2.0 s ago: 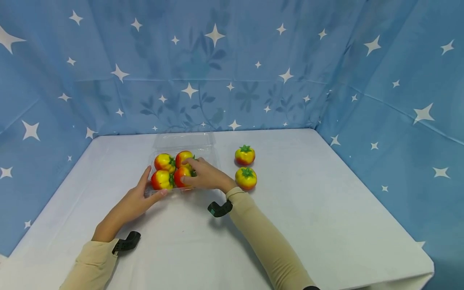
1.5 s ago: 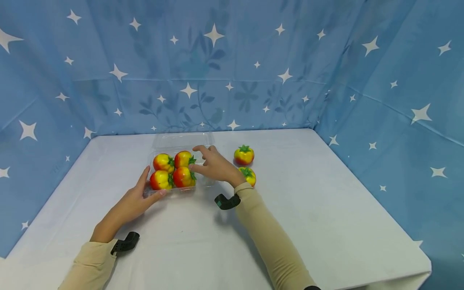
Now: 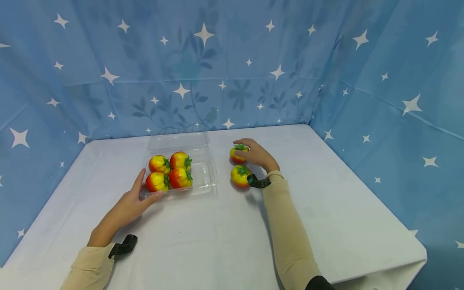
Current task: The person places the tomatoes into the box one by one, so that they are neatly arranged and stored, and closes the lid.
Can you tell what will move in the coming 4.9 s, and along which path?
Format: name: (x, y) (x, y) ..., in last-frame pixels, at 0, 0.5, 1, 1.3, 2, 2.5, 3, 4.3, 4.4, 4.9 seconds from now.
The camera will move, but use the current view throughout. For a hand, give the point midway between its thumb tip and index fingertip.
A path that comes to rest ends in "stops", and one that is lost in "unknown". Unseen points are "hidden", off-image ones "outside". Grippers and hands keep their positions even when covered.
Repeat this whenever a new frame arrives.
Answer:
red and yellow tomato: (239, 155) (241, 152) (246, 152) (244, 143) (212, 140) (199, 149) (200, 157) stops
right hand: (237, 149) (243, 151) (249, 150) (246, 141) (216, 136) (203, 146) (203, 153) (204, 148) (206, 147) (233, 159)

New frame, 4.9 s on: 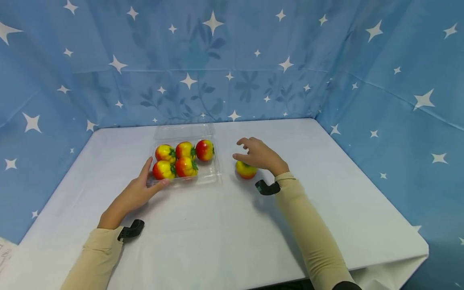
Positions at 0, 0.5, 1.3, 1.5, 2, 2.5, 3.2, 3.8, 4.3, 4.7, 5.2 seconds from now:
red and yellow tomato: (246, 168) (245, 169) (236, 153) (230, 149) (214, 152) (208, 161) (208, 167) stops
clear plastic box lid: (184, 132) (184, 132) (184, 132) (184, 132) (184, 132) (184, 132) (184, 132) (184, 132) (186, 127) (185, 113) (184, 128)
right hand: (238, 152) (242, 165) (234, 149) (229, 145) (218, 148) (210, 159) (209, 165) (220, 135) (218, 136) (220, 133) (223, 138)

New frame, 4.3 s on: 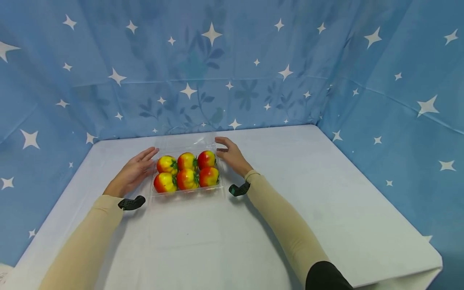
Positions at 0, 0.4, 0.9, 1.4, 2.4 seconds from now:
clear plastic box lid: (186, 137) (185, 123) (185, 138) (190, 164) (190, 169)
left hand: (156, 154) (158, 153) (159, 154) (158, 162) (155, 195)
right hand: (219, 145) (221, 142) (224, 147) (225, 154) (228, 166)

